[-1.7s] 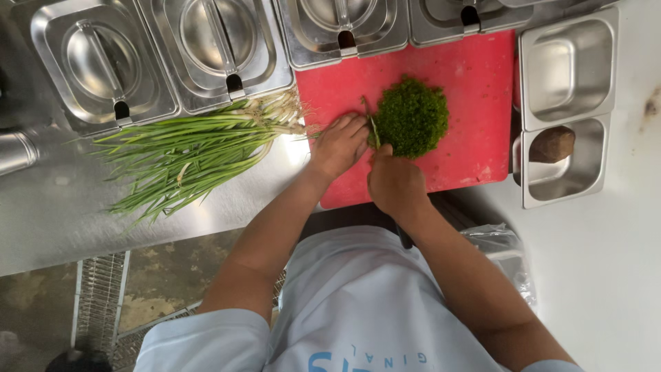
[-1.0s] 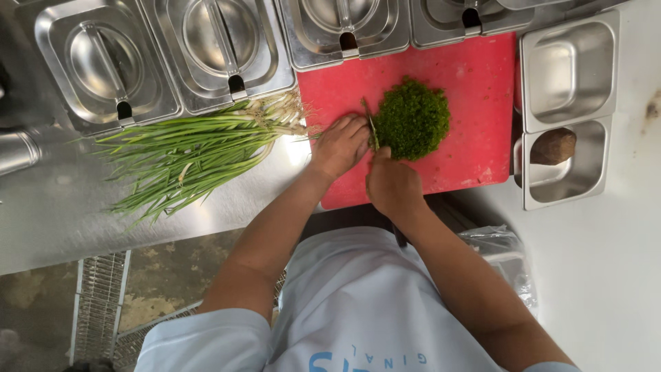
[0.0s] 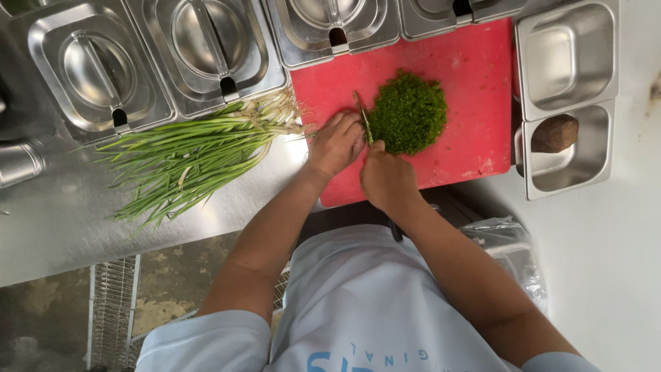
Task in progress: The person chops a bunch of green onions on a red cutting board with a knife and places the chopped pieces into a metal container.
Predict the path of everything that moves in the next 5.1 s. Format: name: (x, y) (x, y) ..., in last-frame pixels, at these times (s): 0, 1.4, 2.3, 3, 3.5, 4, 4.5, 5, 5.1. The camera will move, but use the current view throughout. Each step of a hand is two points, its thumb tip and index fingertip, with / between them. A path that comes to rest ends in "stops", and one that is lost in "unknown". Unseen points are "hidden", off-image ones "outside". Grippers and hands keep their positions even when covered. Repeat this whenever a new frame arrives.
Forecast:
chef's knife with black handle: (369, 133) (381, 126) (378, 122) (376, 128) (374, 123) (376, 140) (372, 127) (374, 135) (371, 128)
right hand: (368, 167)/(379, 156) (381, 154)/(393, 149) (372, 149)/(388, 148) (373, 160)/(387, 154) (368, 152)/(382, 147) (376, 170)/(388, 161) (368, 158)/(382, 152) (368, 167)/(383, 159) (367, 158)/(381, 149)

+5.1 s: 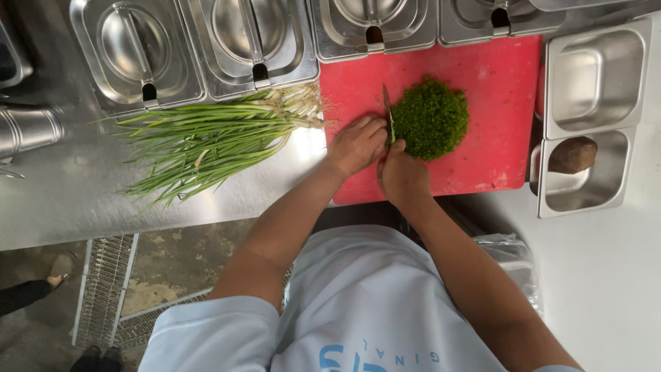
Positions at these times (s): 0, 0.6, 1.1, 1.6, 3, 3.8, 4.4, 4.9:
left hand: (382, 142)/(382, 136) (379, 143)/(380, 116) (376, 137)/(378, 129) stops

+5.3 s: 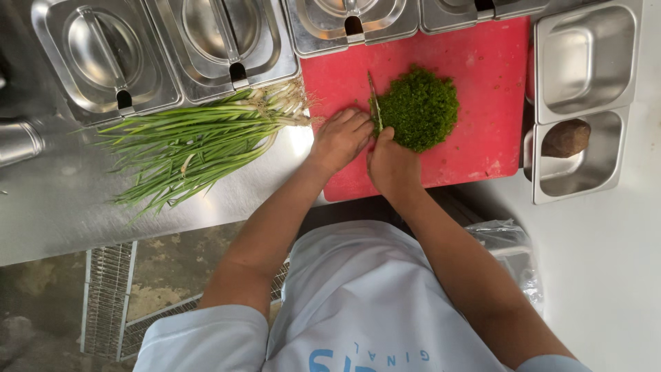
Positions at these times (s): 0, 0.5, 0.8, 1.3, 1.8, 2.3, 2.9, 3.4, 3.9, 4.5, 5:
chef's knife with black handle: (379, 118) (380, 127) (378, 128) (376, 121) (378, 120) (391, 111) (378, 122) stops
left hand: (368, 136)/(371, 127) (368, 135)/(370, 125) (368, 134)/(372, 125) (367, 135)/(371, 124) (363, 112)/(363, 105) (390, 78)/(390, 68) (358, 144)/(354, 120) (361, 135)/(361, 107) (362, 133)/(362, 122) (368, 138)/(369, 128) (366, 138)/(367, 130)
right hand: (372, 149)/(386, 144) (375, 159)/(389, 150) (376, 162)/(389, 151) (371, 152)/(384, 145) (373, 151)/(385, 142) (385, 137)/(395, 131) (375, 150)/(386, 143) (371, 155)/(387, 145) (378, 153)/(391, 148) stops

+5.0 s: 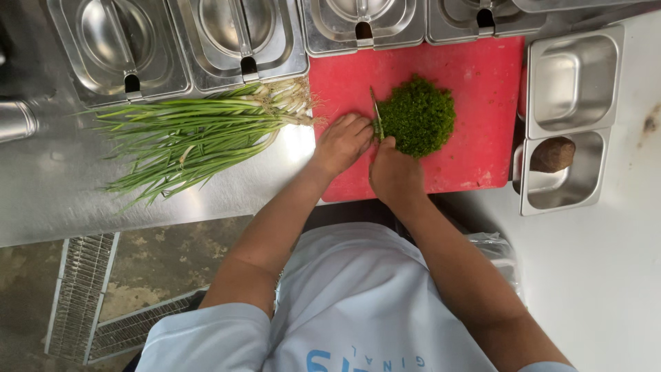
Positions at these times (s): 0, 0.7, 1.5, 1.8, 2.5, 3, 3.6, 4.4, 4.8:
chef's knife with black handle: (380, 129) (377, 134) (375, 134) (373, 130) (373, 136) (369, 127) (367, 134) stops
right hand: (377, 159)/(389, 153) (373, 161)/(384, 154) (371, 168)/(383, 158) (367, 161)/(379, 154) (376, 168)/(382, 161) (371, 154)/(376, 153) (369, 162)/(374, 157) (369, 168)/(374, 161) (367, 170)/(372, 163)

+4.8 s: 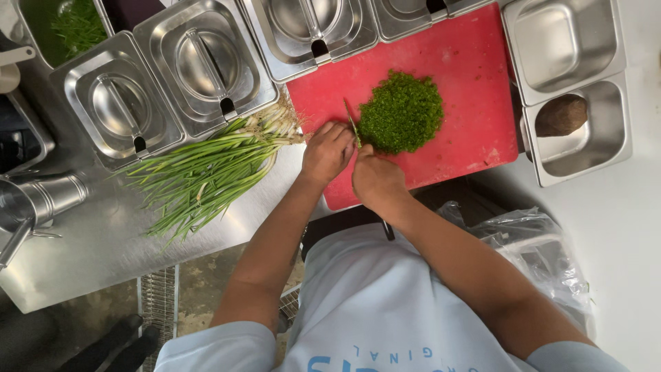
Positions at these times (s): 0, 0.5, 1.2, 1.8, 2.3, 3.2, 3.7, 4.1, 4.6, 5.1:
chef's knife with black handle: (357, 138) (361, 133) (361, 131) (362, 140) (445, 165) (406, 133) (409, 137) (457, 119) (620, 68) (630, 54)
small bundle of green onion stalks: (349, 137) (334, 136) (613, 334) hidden hidden hidden hidden hidden hidden hidden
pile of chopped green onions: (402, 113) (402, 113) (402, 113) (402, 113) (402, 113) (394, 107) (400, 105) (447, 93) (626, 31) (583, 19)
left hand: (350, 140)/(350, 137) (341, 141)/(343, 135) (600, 340)/(624, 333) (381, 163)/(399, 141) (379, 134)/(393, 120) (424, 123)/(414, 88) (418, 124)/(415, 93) (468, 109)/(472, 70) (646, 49)/outside (649, 54)/(659, 11)
right hand: (366, 171)/(370, 163) (372, 159)/(374, 155) (371, 163)/(372, 158) (385, 179)/(386, 170) (474, 187)/(472, 175) (417, 162)/(425, 150) (417, 170)/(421, 160) (459, 160)/(467, 149) (605, 108)/(616, 105) (611, 103)/(627, 86)

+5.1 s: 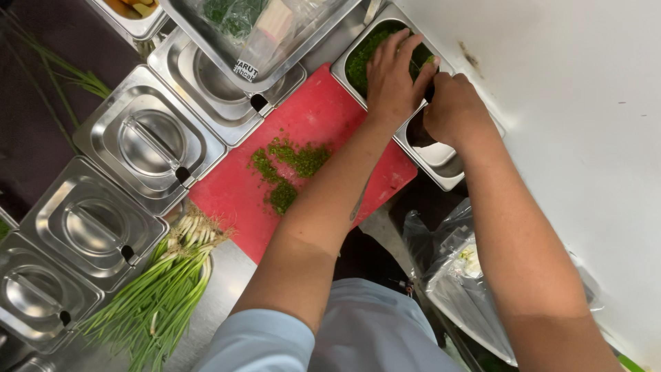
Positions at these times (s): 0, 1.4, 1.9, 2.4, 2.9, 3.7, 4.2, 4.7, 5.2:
chef's knife with black handle: (421, 70) (376, 165) (322, 166) (356, 163) (375, 158) (311, 210) (321, 203) (439, 124) (492, 159)
left hand: (434, 64)/(419, 35) (308, 182)/(300, 164) (310, 195)/(292, 167) (287, 182)/(251, 155) (284, 184)/(253, 157) (321, 200)/(278, 193) (320, 184)/(294, 170) (435, 50)/(424, 27) (424, 71)/(432, 64)
right hand: (433, 107)/(438, 90) (394, 189)/(402, 177) (340, 185)/(342, 170) (377, 183)/(380, 169) (387, 182)/(392, 171) (334, 236)/(332, 218) (348, 228)/(339, 212) (455, 146)/(458, 129) (517, 197)/(516, 179)

